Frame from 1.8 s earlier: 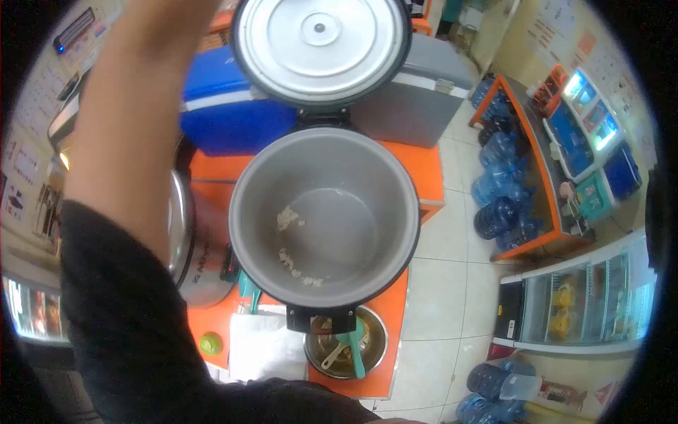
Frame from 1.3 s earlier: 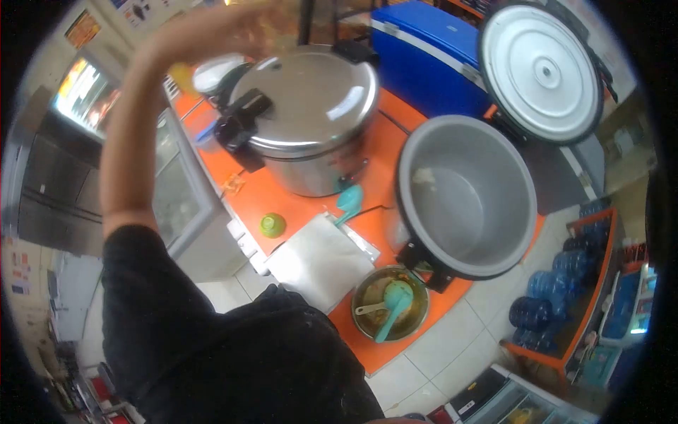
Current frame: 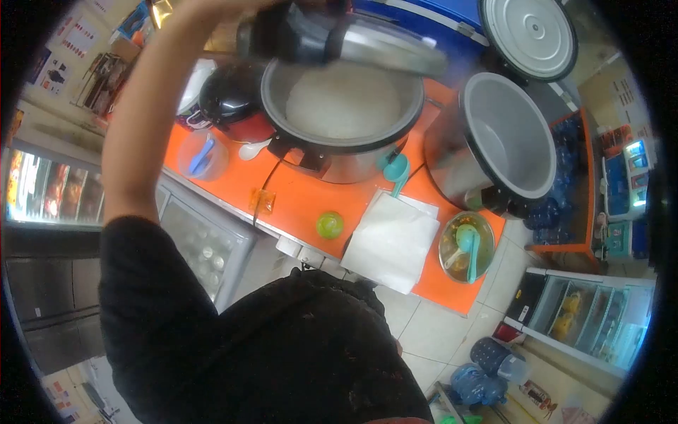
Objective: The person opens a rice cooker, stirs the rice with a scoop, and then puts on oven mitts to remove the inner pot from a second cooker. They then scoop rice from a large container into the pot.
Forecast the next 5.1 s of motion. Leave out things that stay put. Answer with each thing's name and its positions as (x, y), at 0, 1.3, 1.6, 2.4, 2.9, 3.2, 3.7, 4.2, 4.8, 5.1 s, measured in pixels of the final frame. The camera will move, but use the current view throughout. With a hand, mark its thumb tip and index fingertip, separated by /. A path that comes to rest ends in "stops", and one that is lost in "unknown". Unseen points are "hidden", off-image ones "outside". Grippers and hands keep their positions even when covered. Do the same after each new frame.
steel rice cooker lid: hidden (354, 91) (341, 117) stops

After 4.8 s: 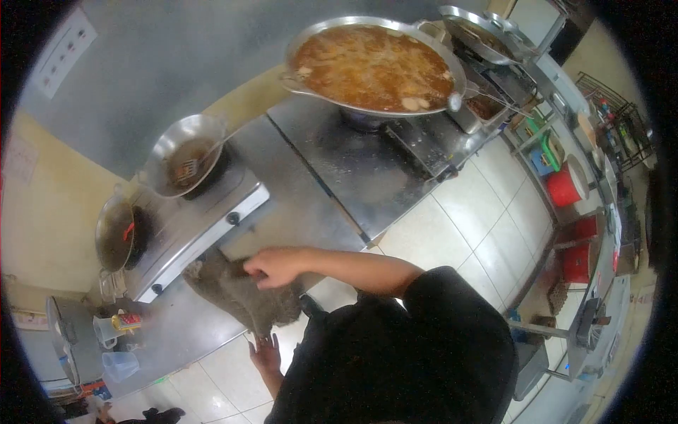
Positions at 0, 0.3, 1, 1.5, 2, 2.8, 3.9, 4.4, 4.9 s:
brown oven mitt with torn tip: (270, 297) (337, 272) (359, 293) outside outside hidden outside outside hidden
brown quilted oven mitt: (220, 284) (220, 284) (258, 361) outside outside outside hidden hidden hidden
left hand: (248, 338)/(254, 327) (250, 328)/(255, 318) (245, 384)/(251, 385) outside outside outside unknown
right hand: (262, 284)/(260, 271) (366, 279)/(375, 265) (368, 298)/(356, 287) outside outside outside unknown

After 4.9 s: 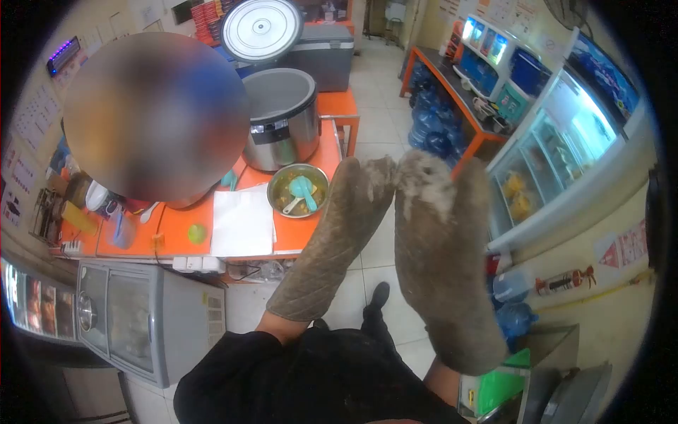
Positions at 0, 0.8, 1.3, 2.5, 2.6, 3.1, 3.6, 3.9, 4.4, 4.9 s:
grey inner pot: (275, 92) (275, 92) (275, 92) (274, 88) (272, 89) (273, 86) (275, 68) (279, 44) (325, 159) (517, 368)
brown oven mitt with torn tip: (445, 254) (417, 134) (385, 135) (306, 60) (306, 60) (305, 49) (320, 32) (333, 21) (370, 65) (498, 361)
brown quilted oven mitt: (334, 238) (360, 146) (323, 153) (250, 96) (247, 102) (240, 114) (232, 95) (252, 45) (480, 187) (590, 309)
left hand: (356, 168)/(393, 166) (382, 85)/(367, 80) (326, 94)/(318, 89) (253, 73)/(244, 75) (248, 78)/(241, 79) (238, 84)/(232, 91) (235, 65)/(234, 64) (256, 17)/(248, 27) (423, 77)/(399, 109) (593, 347)/(584, 358)
right hand: (444, 249)/(437, 234) (404, 124)/(401, 118) (348, 99)/(341, 101) (282, 56)/(283, 55) (280, 54)/(282, 55) (284, 43)/(284, 50) (294, 24)/(285, 36) (301, 12)/(287, 24) (292, 69)/(271, 114) (522, 400)/(511, 395)

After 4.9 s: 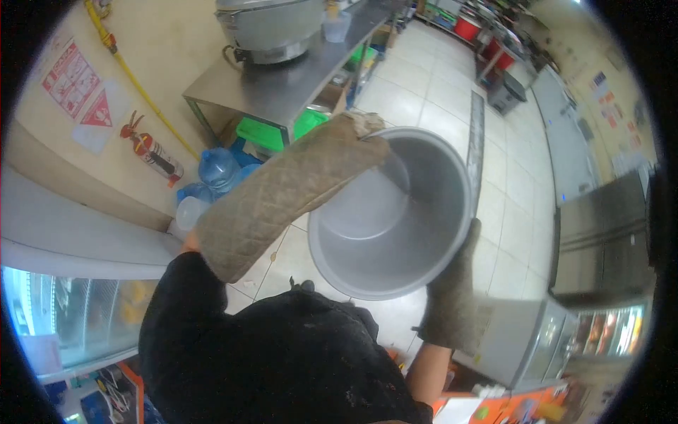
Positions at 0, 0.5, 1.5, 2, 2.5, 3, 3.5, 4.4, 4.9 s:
grey inner pot: (390, 214) (348, 70) (302, 48) (300, 48) (300, 48) (300, 48) (300, 48) (300, 48) (295, 53)
brown oven mitt with torn tip: (453, 291) (466, 148) (421, 45) (363, 19) stops
brown quilted oven mitt: (281, 193) (296, 88) (292, 67) (388, 69) outside (276, 6) (266, 22) (293, 4) (337, 66)
blue plastic rice scoop: hidden outside outside outside outside outside outside outside (265, 1)
left hand: (398, 146)/(395, 137) (324, 27)/(310, 39) (265, 40)/(252, 52) (324, 34)/(313, 47) outside outside outside outside (282, 45)/(276, 62)
right hand: (485, 226)/(451, 215) (464, 117)/(438, 121) (419, 39)/(418, 43) (377, 35)/(374, 33) outside outside outside outside outside

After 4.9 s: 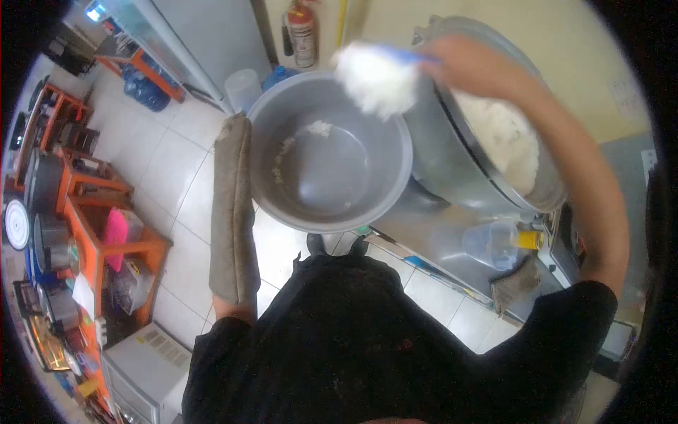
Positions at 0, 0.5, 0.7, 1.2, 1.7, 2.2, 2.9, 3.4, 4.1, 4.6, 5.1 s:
brown quilted oven mitt: (233, 210) (239, 218) (241, 215) (242, 215) (243, 211) (237, 221) (231, 224) (251, 219) (252, 223) (250, 226) (239, 231)
blue plastic rice scoop: (400, 55) (454, 41) (526, 76) (492, 99) (515, 130) (539, 125) (321, 98) (485, 57) (474, 88) (523, 114) (334, 115)
left hand: (245, 115)/(247, 118) (247, 122)/(250, 124) (255, 123)/(256, 120) (260, 126)/(256, 121) (261, 121)/(259, 116) (261, 134)/(259, 122) (251, 141)/(250, 129) (265, 134)/(261, 126) (267, 139)/(265, 130) (267, 138)/(262, 129) (254, 148)/(255, 131)
right hand: (431, 67)/(432, 66) (494, 60)/(492, 43) (538, 80)/(540, 74) (503, 106)/(506, 108) (511, 132)/(514, 142) (536, 117)/(541, 127) (381, 92)/(361, 64) (505, 67)/(506, 58) (481, 96)/(477, 88) (519, 113)/(513, 108) (385, 99)/(350, 71)

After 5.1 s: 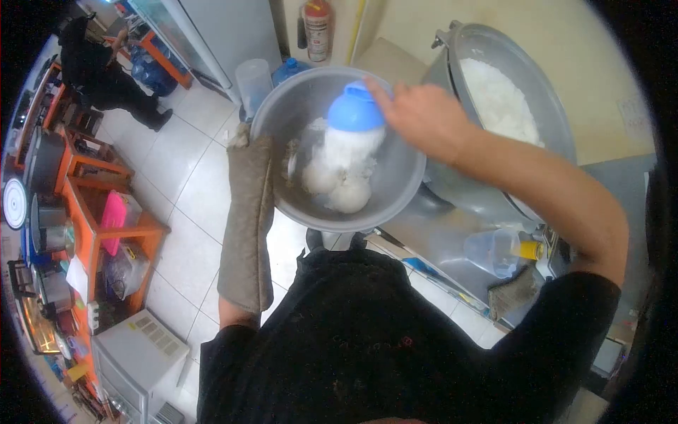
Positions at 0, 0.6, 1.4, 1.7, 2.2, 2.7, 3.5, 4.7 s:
grey inner pot: (338, 154) (349, 145) (352, 144) (351, 140) (352, 142) (337, 146) (350, 144) (353, 139)
brown quilted oven mitt: (247, 220) (257, 215) (261, 211) (262, 208) (262, 213) (246, 218) (260, 212) (264, 210)
blue plastic rice scoop: (356, 109) (528, 111) (524, 148) (528, 143) (561, 121) (349, 83) (512, 106) (515, 129)
left hand: (270, 136)/(270, 119) (278, 128)/(278, 116) (284, 127)/(282, 116) (279, 125)/(277, 115) (282, 125)/(279, 116) (269, 131)/(269, 118) (278, 126)/(276, 118) (283, 119)/(278, 112)
right hand: (408, 98)/(375, 66) (545, 114)/(546, 107) (531, 156)/(523, 143) (534, 154)/(525, 155) (552, 106)/(557, 120) (398, 87)/(367, 55) (523, 113)/(523, 108) (522, 148)/(511, 149)

